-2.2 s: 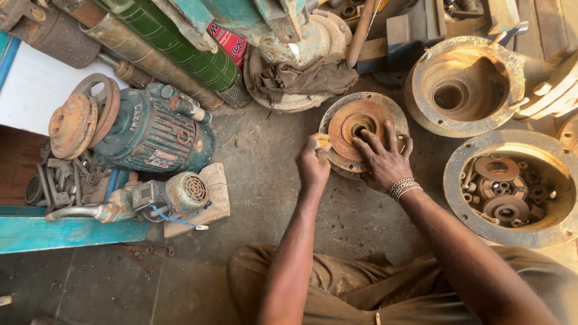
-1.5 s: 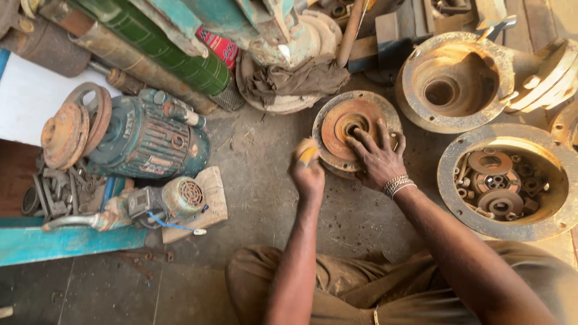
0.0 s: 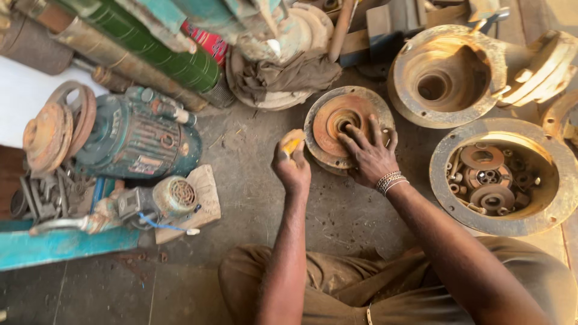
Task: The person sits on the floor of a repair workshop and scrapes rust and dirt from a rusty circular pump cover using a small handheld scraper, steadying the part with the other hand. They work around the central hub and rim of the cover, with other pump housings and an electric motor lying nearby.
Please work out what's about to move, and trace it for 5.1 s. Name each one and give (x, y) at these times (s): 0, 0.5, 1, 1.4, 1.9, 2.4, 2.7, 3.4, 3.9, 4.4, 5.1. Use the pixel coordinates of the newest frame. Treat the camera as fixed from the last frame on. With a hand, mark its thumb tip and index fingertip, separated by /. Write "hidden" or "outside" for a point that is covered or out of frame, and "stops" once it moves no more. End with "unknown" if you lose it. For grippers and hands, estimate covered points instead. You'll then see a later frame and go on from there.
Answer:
yellow-handled metal scraper: (291, 145) (299, 135) (298, 138) (303, 139) (301, 146) (293, 153) (302, 148) (294, 151) (291, 149) (297, 144) (306, 146)
left hand: (298, 143)/(295, 136) (306, 133)/(305, 129) (305, 139)/(301, 131) (305, 139)/(306, 129) (308, 142)/(306, 134) (300, 146)/(296, 137) (306, 149)/(305, 139) (301, 143)/(301, 138) (302, 145)/(298, 138) (306, 142)/(302, 138) (313, 142)/(307, 136)

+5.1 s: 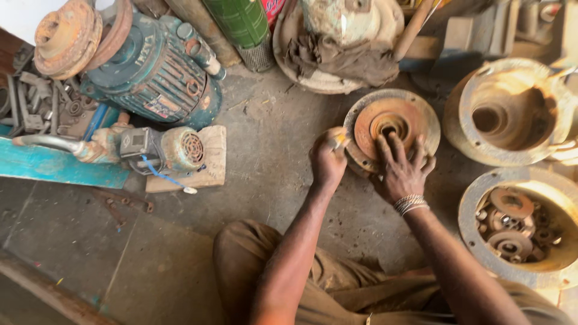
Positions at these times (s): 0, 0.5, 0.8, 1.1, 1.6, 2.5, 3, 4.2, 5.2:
yellow-handled metal scraper: (338, 140) (343, 133) (344, 127) (346, 129) (344, 131) (334, 129) (341, 130) (346, 134) (369, 169)
left hand: (345, 138)/(343, 130) (349, 128)/(350, 117) (350, 128)/(346, 121) (350, 129)/(351, 122) (349, 130)/(355, 125) (343, 126)/(343, 116) (353, 129)/(352, 123) (354, 131)/(354, 126) (379, 184)/(372, 163)
right hand: (370, 179)/(381, 138) (373, 181)/(380, 137) (374, 181)/(380, 137) (373, 181)/(380, 138) (369, 179)/(377, 139) (369, 179)/(376, 139) (369, 179)/(376, 139) (368, 177)/(377, 138) (366, 195)/(368, 175)

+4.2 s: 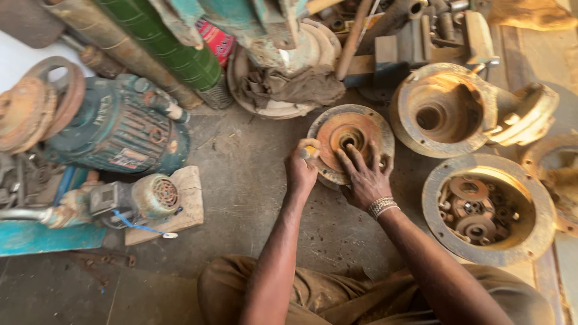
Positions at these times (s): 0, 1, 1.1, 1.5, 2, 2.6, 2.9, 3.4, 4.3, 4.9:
yellow-handled metal scraper: (310, 152) (337, 180) (343, 174) (344, 136) (330, 138) (341, 129) (340, 131) (344, 129) (335, 142) (343, 138)
left hand: (316, 148)/(315, 143) (347, 193)/(338, 174) (343, 186)/(338, 164) (345, 168)/(339, 160) (344, 164)/(338, 157) (347, 165)/(335, 154) stops
right hand: (340, 187)/(339, 150) (339, 206)/(338, 186) (343, 198)/(344, 185) (334, 139)/(342, 127) (330, 145)/(327, 137) (332, 132)/(336, 124) (331, 133)/(335, 125) (333, 134)/(338, 126) (332, 145)/(327, 138) (333, 144)/(335, 134)

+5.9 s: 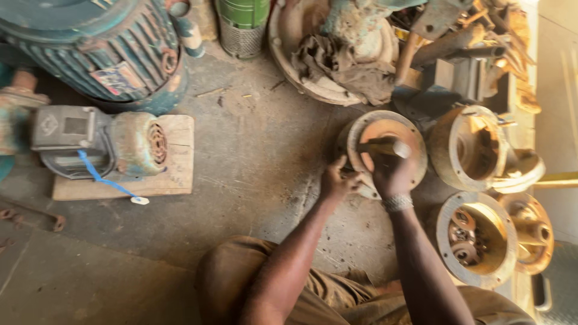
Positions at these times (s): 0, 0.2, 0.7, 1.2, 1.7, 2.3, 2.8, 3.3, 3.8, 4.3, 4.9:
yellow-handled metal scraper: (381, 148) (374, 154) (382, 155) (386, 152) (383, 152) (378, 147) (389, 150) (396, 150) (377, 150) (386, 148) (373, 148)
left hand: (359, 173)/(343, 153) (364, 172)/(358, 159) (365, 171)/(346, 148) (365, 172)/(348, 147) (363, 173)/(345, 149) (364, 174)/(346, 151) (367, 172)/(345, 147) (367, 172)/(346, 145) (367, 172)/(346, 147) (370, 170)/(345, 141) (366, 172)/(346, 148)
right hand: (378, 154)/(377, 144) (377, 161)/(375, 144) (381, 156)/(379, 144) (377, 149)/(379, 140) (369, 149)/(371, 139) (372, 150)/(375, 138) (376, 147)/(376, 142) (378, 146)/(389, 138) (379, 157)/(377, 148) (387, 148)/(387, 136) (383, 150)/(394, 138)

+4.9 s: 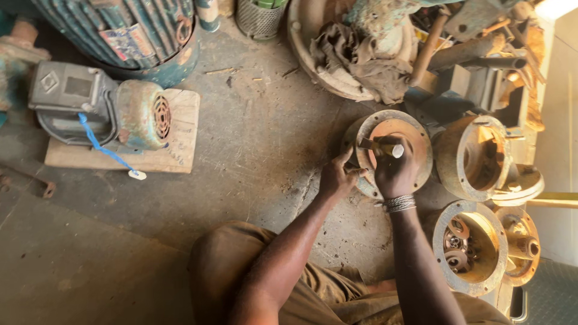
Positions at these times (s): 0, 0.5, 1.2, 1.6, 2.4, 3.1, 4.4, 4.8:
yellow-handled metal scraper: (381, 147) (389, 151) (380, 145) (331, 141) (419, 155) (395, 156) (407, 149) (381, 150)
left hand: (370, 170)/(352, 145) (370, 171)/(352, 141) (365, 169)/(359, 148) (341, 168)/(339, 151) (369, 171)/(351, 141) (371, 170)/(353, 139) (370, 170)/(350, 142) (361, 172)/(346, 147)
right hand: (391, 150)/(405, 139) (391, 156)/(393, 138) (377, 149)/(384, 138) (333, 147)/(338, 127) (406, 148)/(415, 142) (388, 150)/(391, 142) (392, 142)/(404, 137) (376, 150)/(378, 139)

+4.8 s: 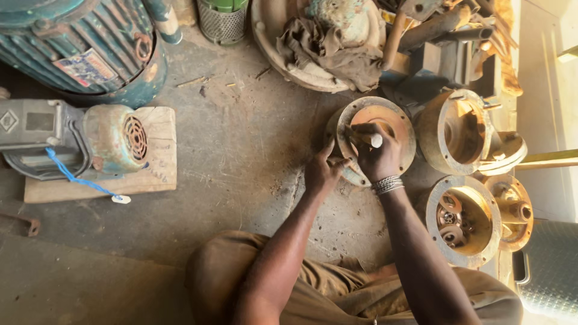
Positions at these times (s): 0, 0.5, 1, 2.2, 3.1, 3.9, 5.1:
yellow-handled metal scraper: (363, 138) (361, 133) (376, 133) (370, 131) (385, 141) (381, 139) (377, 142)
right hand: (358, 138)/(359, 128) (359, 134)/(359, 121) (365, 127)/(373, 118) (359, 134)/(363, 129) (368, 139)/(377, 131) (367, 137)/(375, 130) (365, 136)/(372, 128)

